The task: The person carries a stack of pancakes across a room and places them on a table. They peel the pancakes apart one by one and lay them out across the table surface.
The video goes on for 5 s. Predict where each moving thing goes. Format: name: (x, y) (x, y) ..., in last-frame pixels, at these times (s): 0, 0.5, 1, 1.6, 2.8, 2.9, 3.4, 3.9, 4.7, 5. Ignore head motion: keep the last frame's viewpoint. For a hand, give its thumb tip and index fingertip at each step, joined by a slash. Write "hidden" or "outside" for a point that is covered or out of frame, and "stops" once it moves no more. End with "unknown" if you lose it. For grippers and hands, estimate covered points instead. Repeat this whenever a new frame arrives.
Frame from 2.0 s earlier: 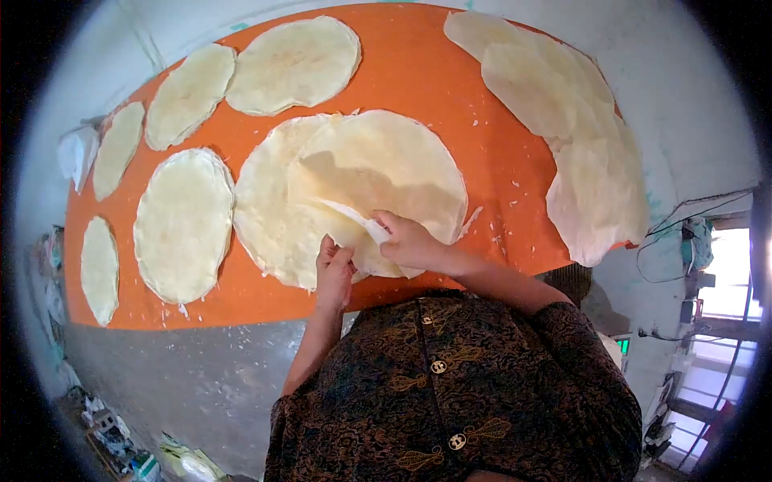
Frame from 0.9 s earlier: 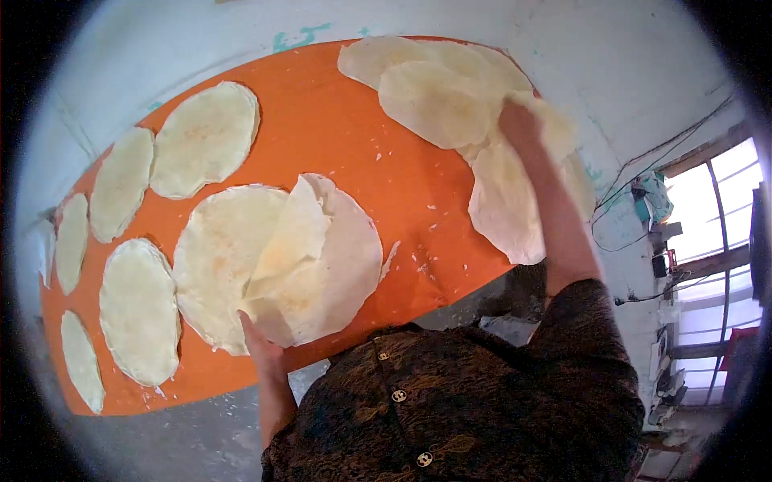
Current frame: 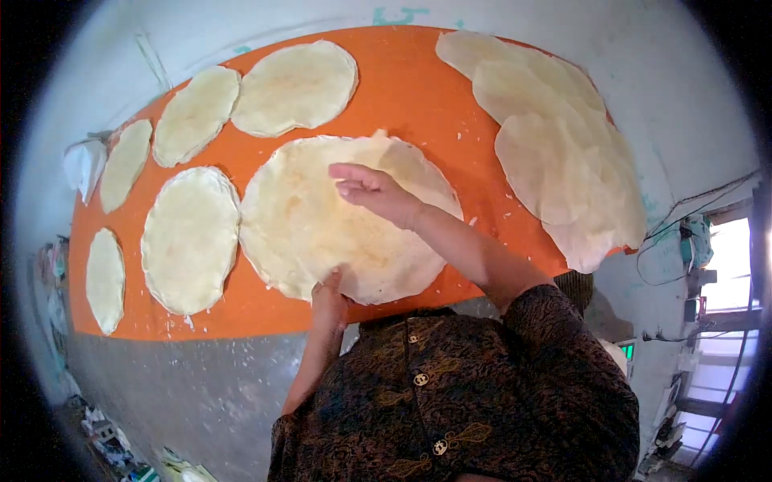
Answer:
thin translucent pancake: (386, 229) (388, 188) (486, 43) (444, 56) stops
thin round pancake: (296, 214) (296, 214) (296, 214) (324, 214) (306, 214) (316, 201) (482, 23) (451, 102) (451, 102) hidden
thin round pancake: hidden hidden hidden hidden (297, 257) (301, 251) (324, 225) (325, 223) (388, 147) (520, 102)
thin pancake with browned spots: hidden hidden hidden hidden hidden hidden hidden hidden (300, 223) (320, 223)
left hand: (335, 267)/(345, 264) (321, 257)/(339, 254) (285, 288)/(276, 286) (279, 264)/(281, 253) (268, 257)/(273, 252) (270, 261)/(276, 256) (268, 266)/(275, 262) (257, 255)/(267, 245) (261, 263)/(271, 259) (259, 266)/(269, 263)
right hand: (346, 199)/(339, 173) (416, 222)/(412, 216) (517, 3)/(515, 2) (386, 111)/(384, 102) (301, 216)/(305, 214) (328, 185)/(332, 186) (535, 20)/(538, 19) (324, 218)/(329, 186) (427, 139)/(432, 136) (580, 70)/(582, 71)

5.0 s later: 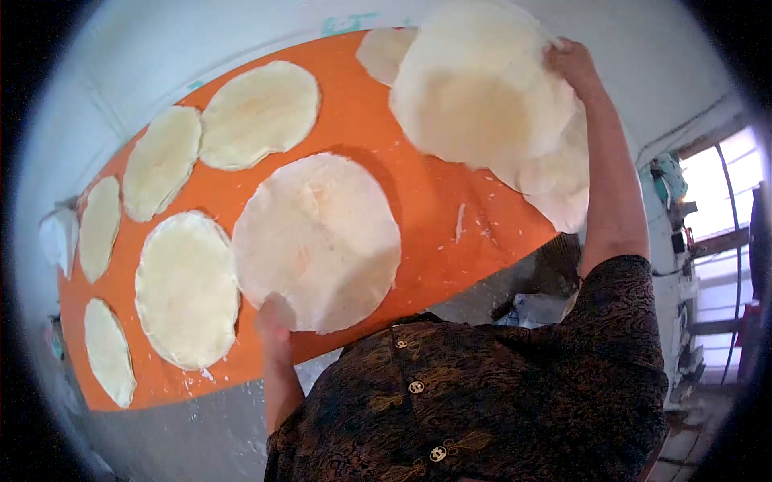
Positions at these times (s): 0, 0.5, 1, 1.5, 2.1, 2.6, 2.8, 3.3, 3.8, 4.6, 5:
thin round pancake: (480, 87) (445, 105) stops
thin pancake with browned spots: (316, 243) (315, 245) (322, 227) (455, 57) (483, 211) stops
thin stack of pancakes: (259, 114) (259, 114) (259, 114) (259, 114) (259, 114) (259, 116) (257, 116) (279, 186) (262, 201) (250, 250) (255, 259)
thin pale pancake: hidden hidden hidden hidden hidden hidden hidden hidden hidden (192, 273) (209, 265)
left hand: (266, 300)/(275, 295) (265, 302)/(277, 295) (285, 274)/(298, 263) (274, 295)/(289, 292) (271, 292)/(284, 293) (258, 313)/(272, 308) (254, 303)/(268, 297) (241, 240)/(252, 233) (203, 232)/(215, 222) (208, 304)/(207, 289) (209, 301)/(210, 288)
right hand: (541, 52)/(542, 51) (482, 246)/(492, 225) (316, 287)/(311, 267) (527, 88)/(527, 77) (394, 209)/(397, 197) (309, 102)/(314, 107) (298, 102)/(304, 106) (267, 228)/(264, 248) (280, 270)/(271, 253) (231, 311)/(229, 287) (238, 289)/(242, 285)

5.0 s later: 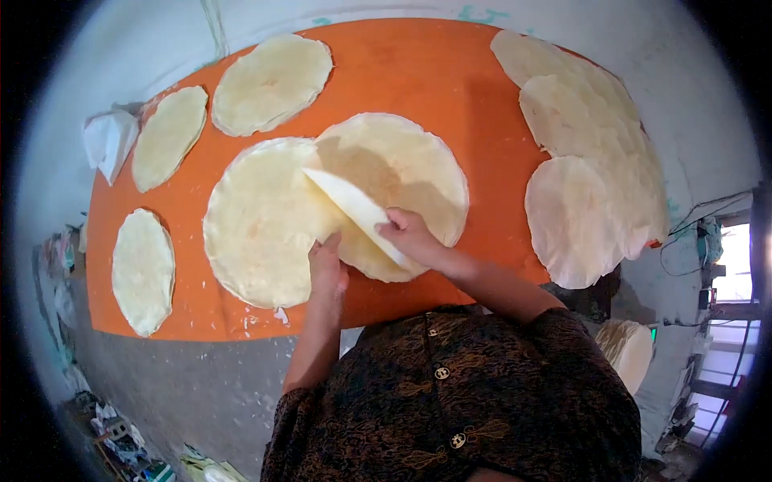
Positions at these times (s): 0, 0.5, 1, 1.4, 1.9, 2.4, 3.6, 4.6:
thin stack of pancakes: (380, 205) (390, 188) (390, 190) (387, 191) (384, 192) (365, 219) (381, 187) (385, 200)
thin pale pancake: (388, 190) (394, 179) (391, 185) (387, 187) (386, 185) (416, 149) (562, 89) hidden
thin whitish pancake: hidden hidden hidden hidden hidden (362, 219) (382, 184) (458, 115)
left hand: (337, 232)/(336, 220) (338, 221)/(343, 225) (336, 230)/(348, 224) (343, 231)/(347, 223) (346, 225)/(345, 222) (322, 239)/(331, 237) (310, 236)/(332, 223) (329, 245)/(335, 240)
right hand: (379, 227)/(379, 224) (369, 237)/(365, 224) (369, 249)/(366, 218) (365, 245)/(367, 215) (351, 250)/(355, 225) (434, 147)/(432, 146) (376, 213)/(368, 178) (514, 100)/(514, 102)

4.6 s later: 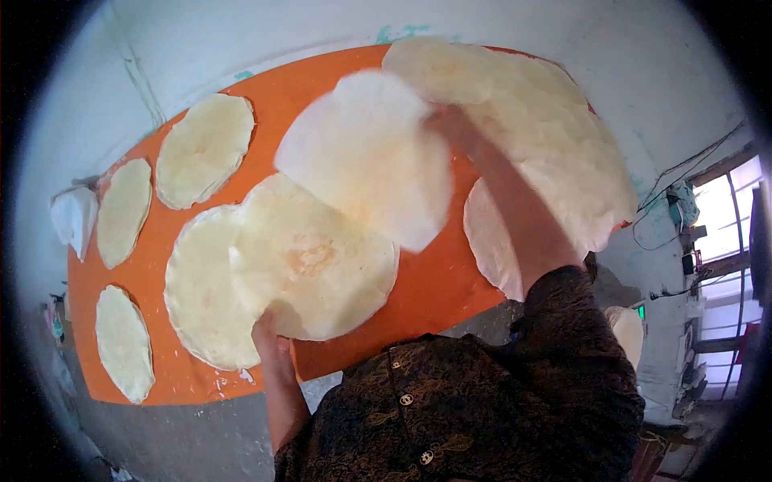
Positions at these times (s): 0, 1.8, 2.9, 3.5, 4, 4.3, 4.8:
thin stack of pancakes: (314, 257) (313, 259) (311, 234) (434, 45) hidden hidden hidden
thin pancake with golden center: (314, 255) (355, 139) (395, 74) (395, 74) hidden hidden hidden
thick stack of pancakes: (207, 289) (207, 289) (207, 289) (207, 289) (219, 294) (219, 295) (262, 297)
left hand: (268, 310)/(275, 303) (271, 312)/(277, 307) (262, 295)/(280, 284) (223, 364)/(222, 363) (211, 354)/(216, 350) (212, 355)/(219, 346) (206, 345)/(221, 330)
right hand: (424, 126)/(426, 127) (414, 91)/(416, 86) (311, 290)/(311, 281) (479, 34)/(476, 34) (304, 254)/(311, 247) (265, 260)/(276, 256) (335, 265)/(342, 265)

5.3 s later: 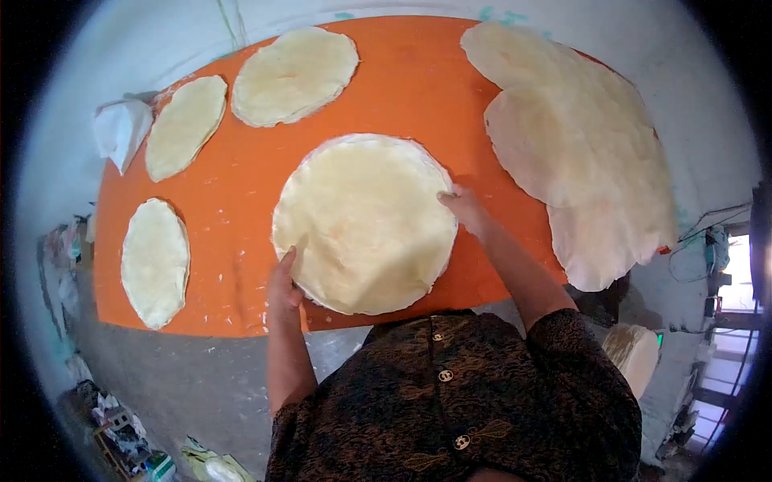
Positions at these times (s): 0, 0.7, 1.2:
thick stack of pancakes: (365, 223) (388, 216) (393, 216)
left hand: (292, 247)/(304, 242) (323, 251)/(336, 245) (335, 258)/(342, 252)
right hand: (438, 195)/(437, 193) (444, 176)/(448, 170) (456, 190)/(456, 190)

